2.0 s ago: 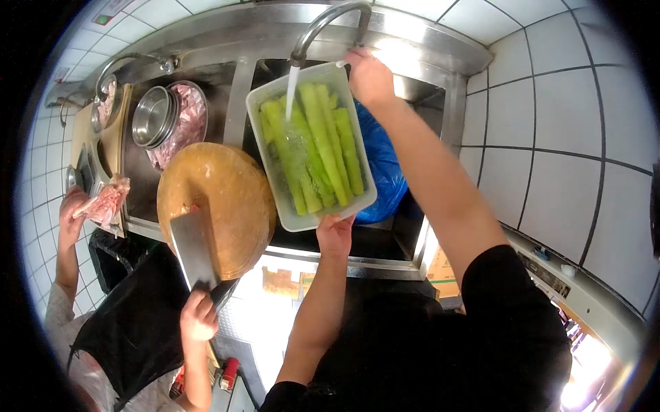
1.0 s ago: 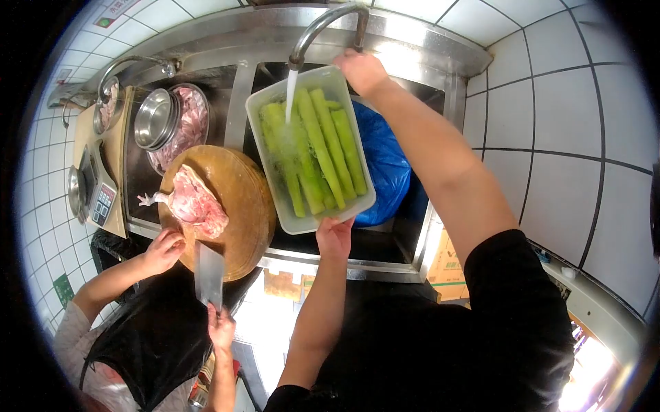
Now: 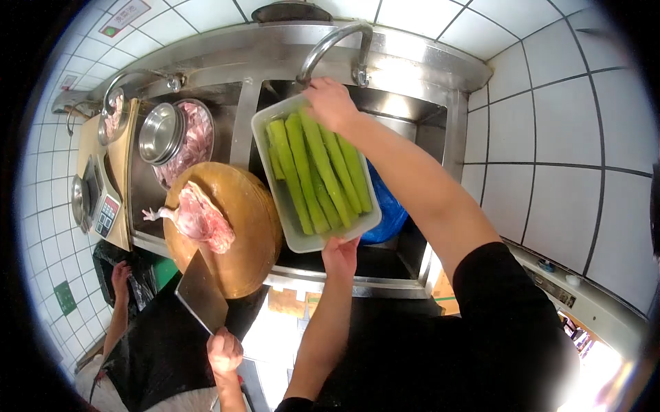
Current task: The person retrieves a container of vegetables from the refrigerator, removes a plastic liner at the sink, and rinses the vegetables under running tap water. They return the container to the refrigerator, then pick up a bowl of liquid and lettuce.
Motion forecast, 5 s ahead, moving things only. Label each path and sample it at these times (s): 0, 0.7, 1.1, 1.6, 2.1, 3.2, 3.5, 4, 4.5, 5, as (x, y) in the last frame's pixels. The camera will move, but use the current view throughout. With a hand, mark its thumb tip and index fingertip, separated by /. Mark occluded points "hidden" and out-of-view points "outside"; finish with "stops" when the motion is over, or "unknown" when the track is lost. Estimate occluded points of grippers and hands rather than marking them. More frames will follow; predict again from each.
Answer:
clear rectangular tub of peeled green stalks: (316, 172) (340, 189) (357, 261) (336, 362) outside outside outside outside outside outside
left hand: (344, 236)/(335, 212) (355, 258)/(360, 243) (357, 328)/(366, 314) (326, 396)/(332, 385) outside outside outside outside outside outside
right hand: (306, 104)/(307, 91) (323, 108)/(328, 101) (374, 147)/(380, 137) (360, 310)/(369, 307) (271, 393)/(273, 391) outside outside outside outside outside

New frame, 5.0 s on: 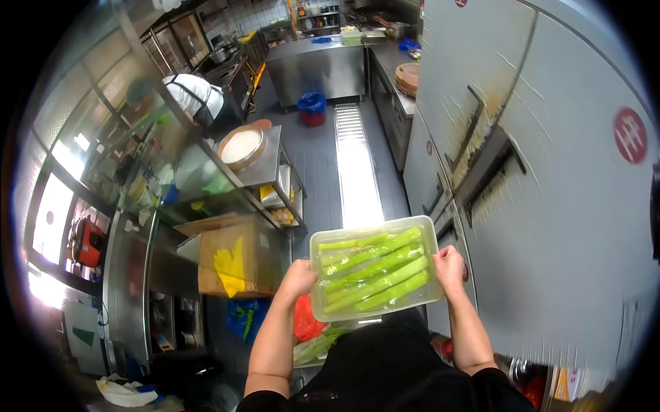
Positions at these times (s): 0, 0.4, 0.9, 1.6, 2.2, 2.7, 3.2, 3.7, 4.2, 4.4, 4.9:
clear rectangular tub of peeled green stalks: (375, 269) (374, 186) (378, 134) (395, 161) (394, 221) (387, 229) (382, 233) stops
gray refrigerator door with quilted lining: (454, 242) (454, 242) (454, 242) (454, 242) (454, 242) (454, 242) (454, 242) (454, 242) (467, 267) (461, 268) (400, 313)
left hand: (315, 274)/(320, 276) (322, 189)/(329, 190) (339, 119)/(344, 122) (382, 127)/(387, 133) (393, 185)/(398, 189) (403, 205)/(405, 209) (404, 222)/(403, 225) (401, 226)/(407, 229) (378, 190)/(381, 194) stops
right hand: (435, 254)/(442, 256) (424, 183)/(429, 184) (417, 150)/(421, 152) (406, 191)/(405, 193) (388, 249)/(386, 251) (366, 248)/(365, 249) (357, 237)/(357, 238) (361, 236)/(359, 240) (449, 224)/(446, 230) (447, 220)/(443, 228) (347, 285)/(351, 292)

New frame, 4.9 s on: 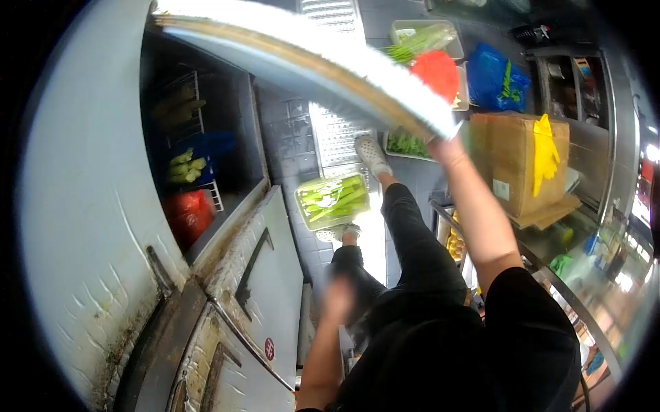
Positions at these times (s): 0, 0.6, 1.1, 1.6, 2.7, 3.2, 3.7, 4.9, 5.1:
clear rectangular tub of peeled green stalks: (332, 200) (332, 200) (330, 194) (328, 190) (318, 172) (312, 155) (276, 134) (237, 140) (228, 146)
gray refrigerator door with quilted lining: (309, 70) (386, 52) stops
left hand: (350, 285)/(344, 276) (322, 239)/(317, 234) (304, 214)/(296, 212) (302, 211)/(301, 212) (305, 203)/(306, 200) (296, 190)/(296, 188) (256, 171)/(257, 174) (240, 143)/(227, 150) (234, 145)/(222, 151)
right hand: (427, 109)/(416, 97) (432, 39)/(422, 35) (358, 183)/(368, 182) (352, 168)/(360, 168) (337, 145)/(340, 144) (335, 120)/(336, 120) (297, 89)/(300, 87) (245, 117)/(245, 100) (232, 135)/(236, 122)

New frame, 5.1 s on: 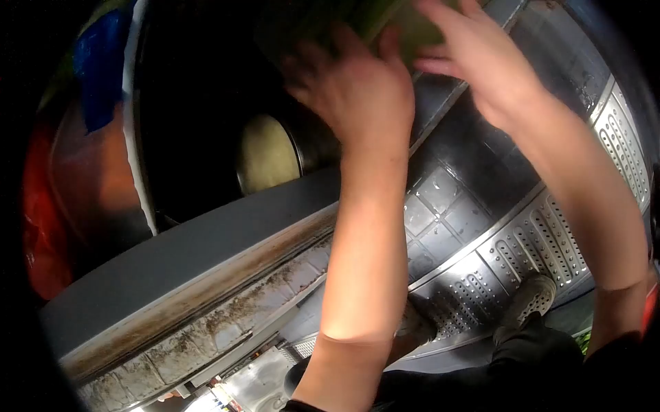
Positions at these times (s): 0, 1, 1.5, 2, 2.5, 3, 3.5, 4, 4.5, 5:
rectangular tub of leafy greens: (583, 338) (583, 338) (583, 338) (583, 338) (585, 351) (601, 266) (593, 219) (561, 186) outside outside
left hand: (386, 42)/(336, 30) (366, 330)/(309, 303) (341, 343)/(277, 333) (440, 329)/(428, 333) (500, 303)/(512, 282) (553, 268)/(545, 230) (562, 253)/(545, 225) (504, 265)/(493, 228) (489, 113)/(402, 34) (516, 55)/outside
right hand: outside (276, 31)/outside (303, 7)/outside (587, 346)/(584, 350) (564, 332)/(567, 338) (550, 241)/(555, 240) (622, 279)/(635, 272) (612, 283)/(610, 270) (562, 384)/(628, 303) outside/(515, 402)

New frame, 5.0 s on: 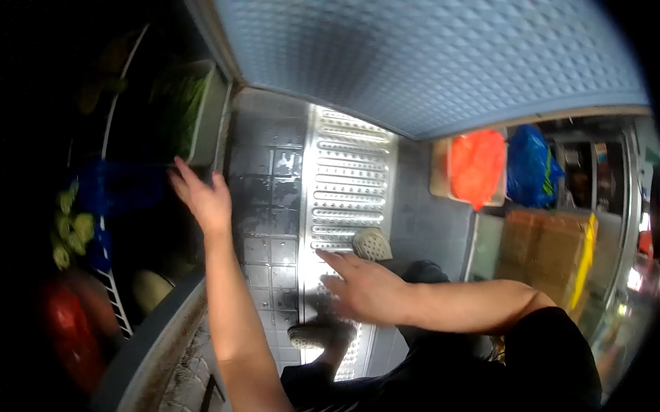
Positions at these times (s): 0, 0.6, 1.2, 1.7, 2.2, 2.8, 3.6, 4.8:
gray refrigerator door with quilted lining: (412, 60) (412, 60) (384, 20) (215, 81) (74, 231) hidden hidden hidden
left hand: (214, 172)/(176, 157) outside outside outside outside unknown

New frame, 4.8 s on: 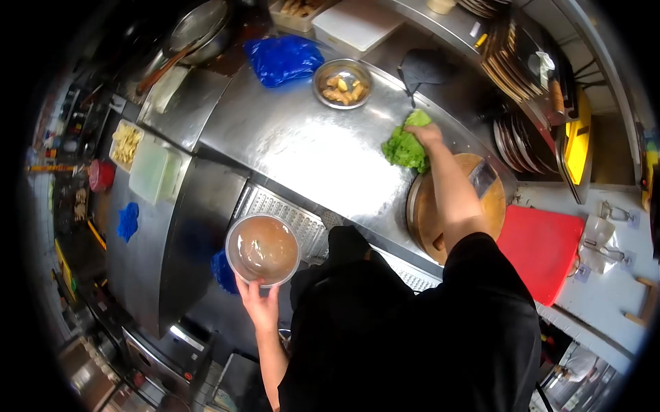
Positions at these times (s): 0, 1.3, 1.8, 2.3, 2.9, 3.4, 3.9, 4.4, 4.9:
round clear bowl of brownish liquid: (263, 250) (253, 201) (241, 214) (237, 222) (222, 236) (220, 326) (237, 396) (221, 408) (178, 398)
head of green lettuce: (407, 144) (430, 231) (425, 235) (411, 257) (420, 255) (310, 264) (208, 386) (178, 389) (136, 359)
left hand: (275, 284)/(263, 283) (250, 239)/(240, 235) (249, 251)/(235, 247) (241, 258)/(230, 255) (234, 271)/(220, 268) (246, 343)/(238, 348) (258, 403)/(256, 408) outside (190, 404)/(190, 409)
right hand: (404, 127)/(420, 129) (443, 219)/(452, 221) (439, 226)/(452, 228) (427, 251)/(442, 254) (438, 249)/(437, 236) (318, 241)/(307, 225) (198, 376)/(190, 353) (169, 379)/(167, 366) (128, 350)/(131, 339)

